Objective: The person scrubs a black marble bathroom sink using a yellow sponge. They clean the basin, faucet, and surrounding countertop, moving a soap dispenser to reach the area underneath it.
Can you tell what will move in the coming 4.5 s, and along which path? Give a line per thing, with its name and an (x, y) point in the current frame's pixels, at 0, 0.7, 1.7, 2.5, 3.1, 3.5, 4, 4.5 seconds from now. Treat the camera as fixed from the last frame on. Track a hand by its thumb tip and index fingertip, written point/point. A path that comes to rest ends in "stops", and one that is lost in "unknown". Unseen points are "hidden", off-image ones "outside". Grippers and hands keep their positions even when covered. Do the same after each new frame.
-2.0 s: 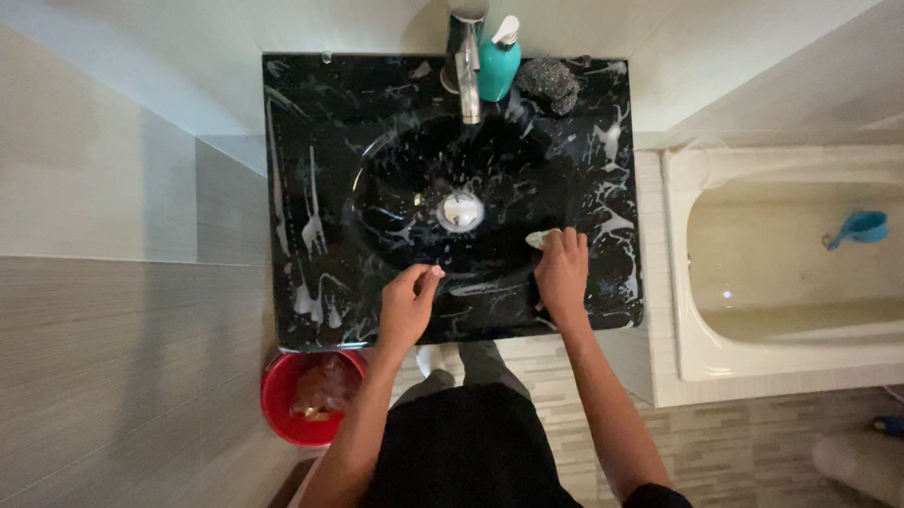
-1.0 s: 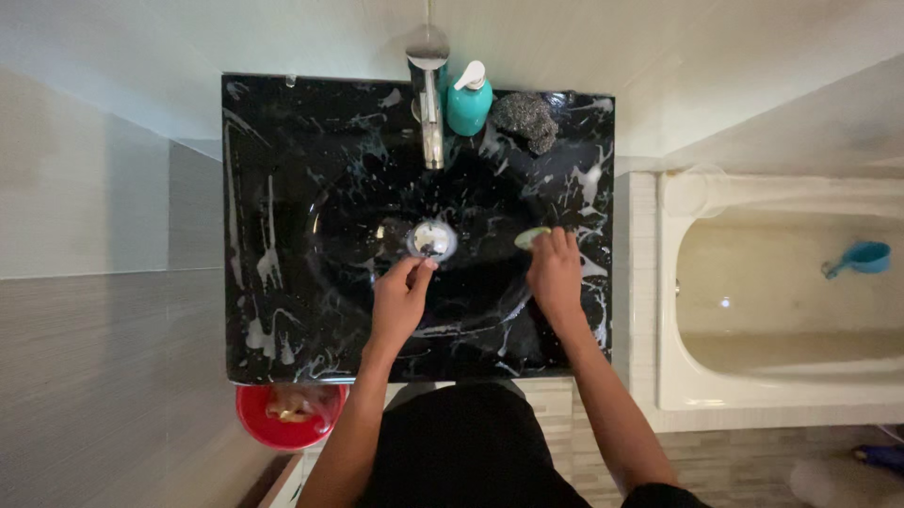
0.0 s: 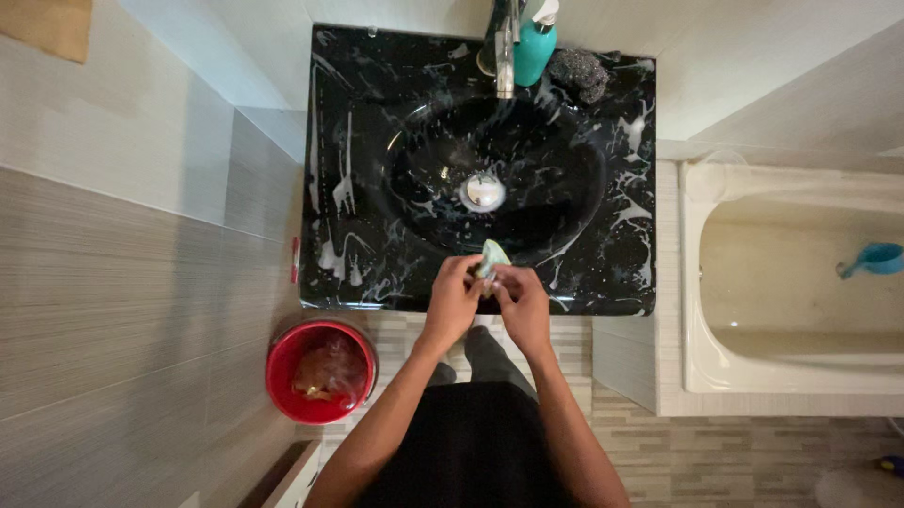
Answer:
yellow soapy sponge: (492, 261) (510, 263) (484, 248) (446, 244) (387, 195) (388, 182) (417, 134) (422, 120)
left hand: (485, 279)/(479, 258) (510, 276)/(492, 249) (487, 263)/(490, 245) (431, 267)/(448, 243) (373, 211)/(388, 196) (379, 198)/(391, 187) (412, 152)/(419, 142) (417, 150)/(423, 129)
right hand: (496, 285)/(497, 270) (520, 278)/(525, 249) (518, 247)/(514, 236) (485, 245)/(481, 238) (452, 241)/(450, 235) (451, 241)/(450, 236) (482, 196)/(479, 193) (483, 182)/(480, 179)

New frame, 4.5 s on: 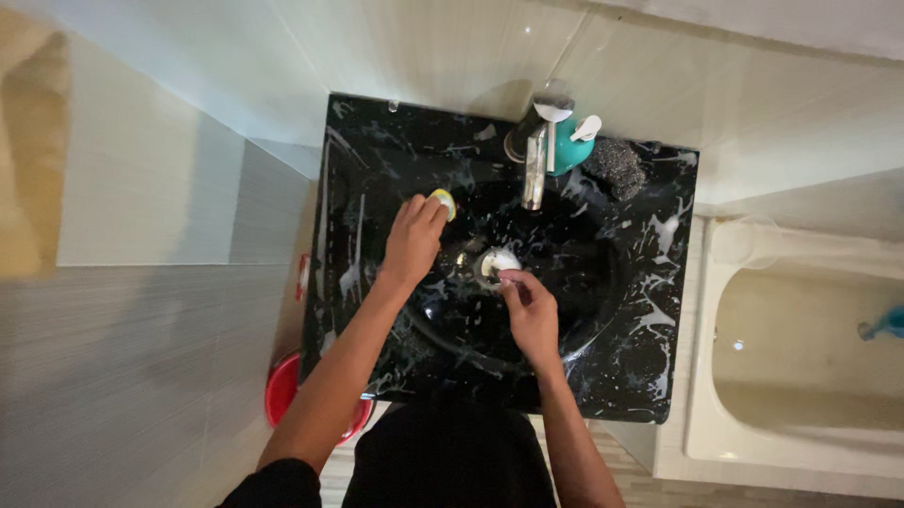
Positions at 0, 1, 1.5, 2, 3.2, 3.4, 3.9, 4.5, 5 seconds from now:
yellow soapy sponge: (444, 205) (381, 287) (433, 227) (464, 198) (500, 194) (481, 182) (399, 227) (380, 273) (402, 182)
left hand: (435, 234)/(444, 215) (382, 303)/(385, 291) (422, 244)/(435, 231) (451, 214)/(463, 199) (486, 211)/(500, 191) (471, 190)/(479, 178) (390, 244)/(396, 223) (370, 280)/(376, 270) (393, 192)/(398, 179)
right hand: (505, 282)/(501, 275) (456, 342)/(452, 332) (489, 292)/(486, 285) (516, 265)/(511, 258) (531, 269)/(525, 264) (533, 265)/(527, 258) (500, 270)/(495, 264) (450, 316)/(446, 308) (460, 272)/(456, 265)

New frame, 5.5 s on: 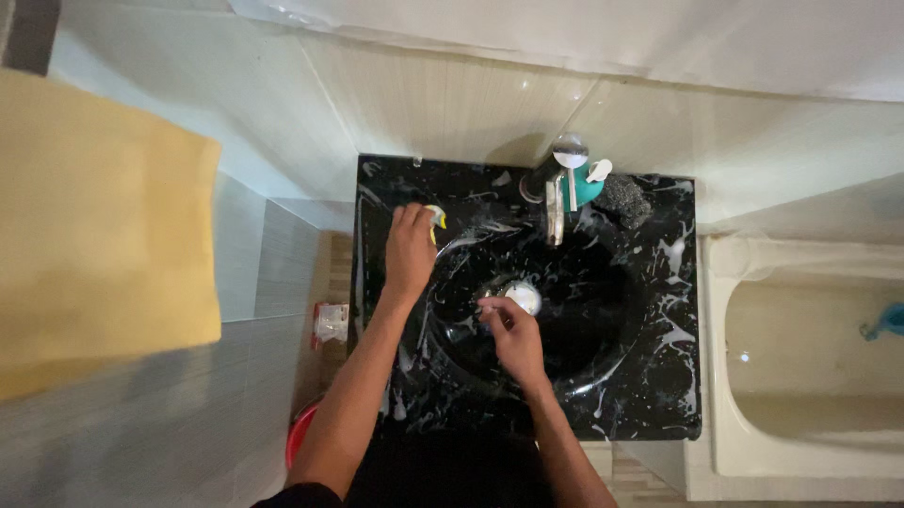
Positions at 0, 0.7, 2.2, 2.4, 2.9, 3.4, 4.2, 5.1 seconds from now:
yellow soapy sponge: (435, 219) (480, 348) (607, 366) (625, 325) (619, 355) (621, 271) (635, 337) (582, 236)
left hand: (425, 226)/(433, 212) (474, 348)/(476, 340) (560, 374)/(557, 367) (554, 368)/(550, 364) (541, 342)/(536, 339) (523, 318)/(520, 317) (537, 340)/(532, 337) (492, 307)/(491, 305)
right hand: (489, 312)/(482, 303) (526, 387)/(521, 376) (611, 380)/(605, 372) (631, 344)/(625, 334) (629, 374)/(632, 347) (624, 295)/(622, 275) (636, 348)/(635, 342) (585, 254)/(581, 243)

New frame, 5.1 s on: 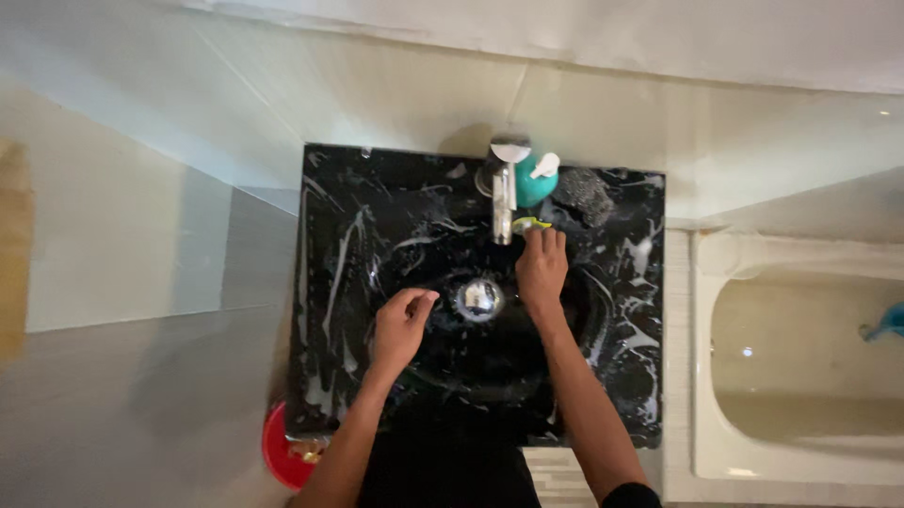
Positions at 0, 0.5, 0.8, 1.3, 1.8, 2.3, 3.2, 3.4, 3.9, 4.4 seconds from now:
yellow soapy sponge: (530, 226) (480, 226) (533, 248) (565, 296) (489, 341) (529, 313) (463, 252) (451, 239) (490, 232) (559, 276)
left hand: (432, 297)/(434, 296) (415, 285)/(416, 287) (434, 291)/(433, 292) (448, 330)/(443, 329) (460, 365)/(455, 360) (454, 352)/(450, 351) (408, 281)/(411, 280) (406, 277)/(408, 278) (416, 284)/(420, 286) (444, 320)/(444, 319)
right hand: (533, 244)/(528, 232) (483, 241)/(479, 241) (537, 270)/(537, 255) (568, 304)/(571, 299) (498, 343)/(499, 337) (537, 324)/(537, 310) (472, 269)/(468, 256) (457, 257)/(454, 247) (505, 249)/(506, 236) (562, 288)/(564, 274)

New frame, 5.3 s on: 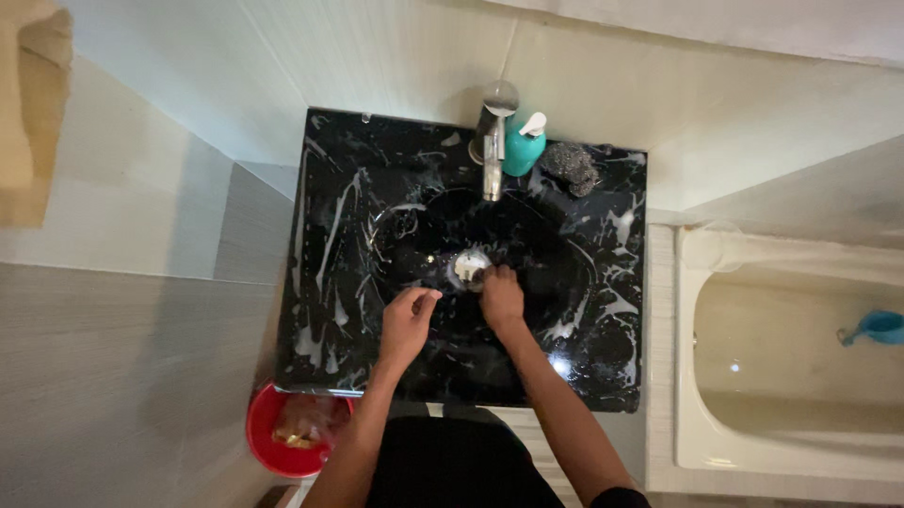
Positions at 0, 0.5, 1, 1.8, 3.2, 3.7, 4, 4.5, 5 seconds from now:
yellow soapy sponge: (482, 277) (464, 236) (509, 233) (529, 224) (486, 302) (442, 272) (446, 246) (444, 233) (441, 218)
left hand: (435, 294)/(433, 294) (415, 278)/(416, 279) (408, 265)/(412, 265) (415, 269)/(416, 270) (479, 308)/(482, 301) (441, 286)/(442, 276) (439, 277)/(447, 254) (414, 281)/(422, 264) (439, 241)/(443, 237)
right hand: (489, 286)/(489, 276) (469, 245)/(470, 236) (512, 243)/(515, 240) (534, 243)/(534, 230) (524, 301)/(523, 289) (522, 298)/(521, 288) (519, 296)/(519, 287) (516, 296)/(516, 287) (512, 290)/(513, 283)

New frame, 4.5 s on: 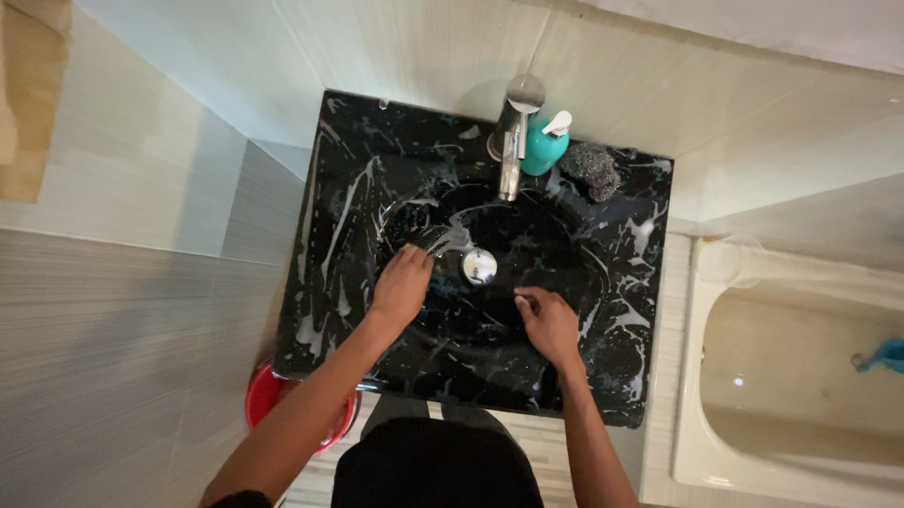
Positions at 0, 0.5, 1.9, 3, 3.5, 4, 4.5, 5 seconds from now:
yellow soapy sponge: (448, 231) (447, 216) (468, 241) (421, 291) (450, 272) (477, 253) (452, 277) (425, 302)
left hand: (416, 278)/(424, 261) (443, 239)/(447, 235) (457, 240)/(468, 222) (412, 287)/(413, 284) (418, 245)/(419, 239) (468, 246)/(480, 236) (402, 252)/(410, 238) (417, 305)/(423, 302)
right hand: (519, 299)/(519, 290) (515, 293)/(516, 285) (509, 287)/(508, 282) (504, 304)/(500, 295) (502, 299)/(502, 293) (505, 289)/(504, 286) (502, 289)/(500, 286) (486, 314)/(483, 308)

